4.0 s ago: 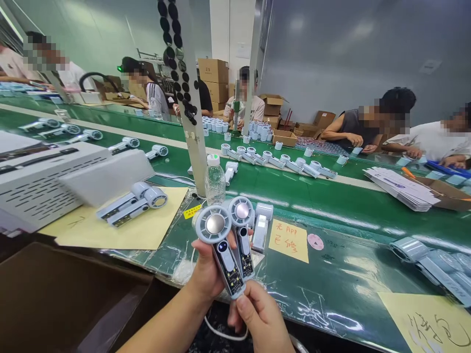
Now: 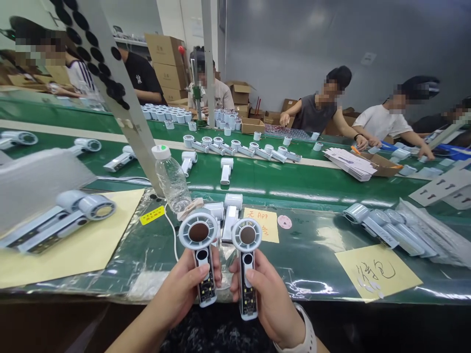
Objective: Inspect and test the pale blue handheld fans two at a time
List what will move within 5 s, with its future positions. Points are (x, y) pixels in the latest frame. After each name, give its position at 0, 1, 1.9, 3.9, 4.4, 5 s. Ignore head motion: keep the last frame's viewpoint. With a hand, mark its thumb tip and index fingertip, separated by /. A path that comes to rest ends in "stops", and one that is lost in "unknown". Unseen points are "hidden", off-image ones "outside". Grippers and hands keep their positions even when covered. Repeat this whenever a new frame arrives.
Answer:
pale blue handheld fan: (202, 253) (212, 267) (211, 260) hidden hidden (173, 249)
pale blue handheld fan: (247, 263) (249, 262) (271, 269) hidden (377, 291) (280, 240)
left hand: (211, 263)/(215, 256) (220, 276)/(223, 255) (206, 255)/(219, 253) unknown
right hand: (243, 267)/(236, 256) (260, 250)/(244, 253) (280, 251)/(251, 252) outside/(306, 340) (306, 270)/(301, 254) (273, 241)/(270, 235)

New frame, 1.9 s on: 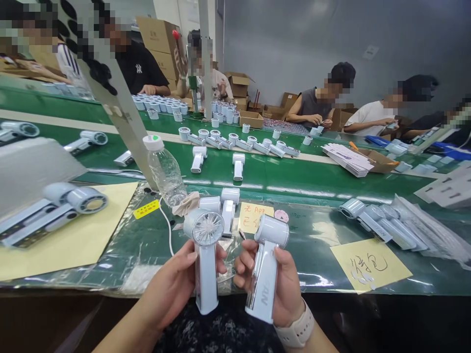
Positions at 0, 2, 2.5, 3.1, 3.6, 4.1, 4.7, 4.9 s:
pale blue handheld fan: (205, 255) hidden hidden (163, 245) (214, 260) (262, 238) (349, 212) (345, 218)
pale blue handheld fan: (266, 265) hidden (380, 289) (277, 235) (241, 257) (277, 229) (369, 211) (360, 217)
right hand: (276, 245)/(247, 247) (304, 349)/(302, 337) (302, 265)/(298, 249) (270, 235)/(267, 229) (233, 253)/(246, 223) (276, 227)/(256, 221) (346, 216)/(360, 205) (289, 194)/(293, 185)

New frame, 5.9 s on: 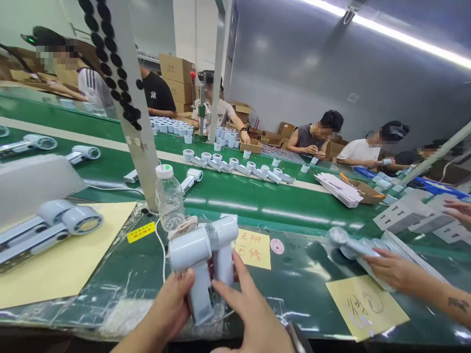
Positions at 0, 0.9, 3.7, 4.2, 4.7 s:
pale blue handheld fan: (196, 270) (187, 279) (161, 318) (195, 295) (198, 290)
pale blue handheld fan: (224, 247) (212, 254) (164, 275) stops
white charging cable: (164, 270) outside (154, 338) stops
left hand: (191, 269)/(208, 255) (148, 264)/(195, 265) outside unknown
right hand: outside/(209, 285) (193, 338)/outside outside/(165, 320) outside/(192, 305) (192, 346)/(200, 288)

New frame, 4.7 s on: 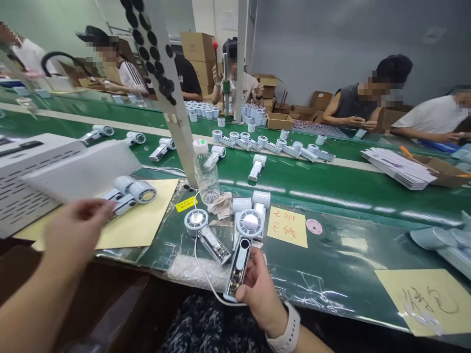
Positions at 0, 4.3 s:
pale blue handheld fan: (243, 251) (228, 266)
right hand: (240, 296)/(239, 251) (217, 319)/(217, 259)

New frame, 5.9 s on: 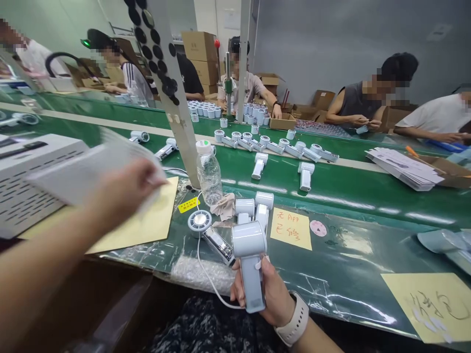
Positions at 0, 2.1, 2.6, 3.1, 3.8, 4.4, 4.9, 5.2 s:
pale blue handheld fan: (305, 175) (305, 175) (294, 168) (291, 178) (228, 227) (224, 230) (226, 232) (222, 236)
pale blue handheld fan: (259, 165) (259, 165) (259, 165) (286, 167) (201, 240) (195, 245) (200, 250) (192, 255)
white charging cable: (215, 292) (215, 292) (215, 292) (215, 292) (239, 305) (217, 319) (216, 335) (226, 329)
right hand: (264, 256)/(233, 272) (246, 232)/(230, 216) (285, 175)/(290, 172) (291, 189)/(287, 188) (257, 262)/(255, 264) (223, 300)/(227, 316) (231, 289)/(229, 309) (238, 284)/(235, 306)

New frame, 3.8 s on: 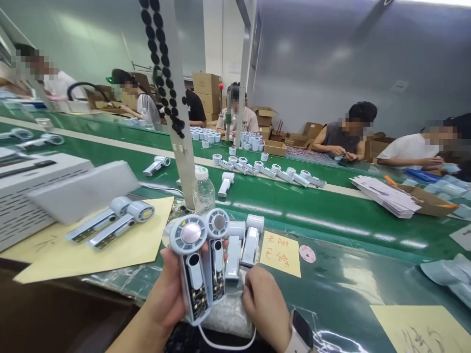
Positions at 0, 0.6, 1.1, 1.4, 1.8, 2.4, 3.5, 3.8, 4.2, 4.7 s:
pale blue handheld fan: (217, 250) (213, 252) (215, 255) (211, 258) (219, 256) (278, 279) (270, 296) (265, 301) stops
pale blue handheld fan: (192, 263) (187, 267) (192, 272) (183, 277) (193, 279) (205, 269) (216, 284) (220, 285) (216, 286) (224, 288)
white charging cable: (224, 346) outside outside outside outside (199, 278) stops
left hand: (169, 252)/(205, 256) (162, 263)/(204, 267) (165, 275)/(209, 270) (154, 269)/(199, 272) (156, 287)/(209, 279) (212, 272)/(226, 259) (228, 309)/(234, 270) (230, 313)/(237, 281) (224, 295)/(233, 273) (231, 296)/(239, 280)
right hand: (247, 293)/(244, 296) (207, 331)/outside (216, 319)/(212, 347) (224, 315)/(219, 343) (228, 304)/(223, 334) (261, 311)/(254, 276) (260, 311)/(255, 294) (259, 320)/(253, 293) (263, 310)/(252, 304) (262, 306)/(253, 306)

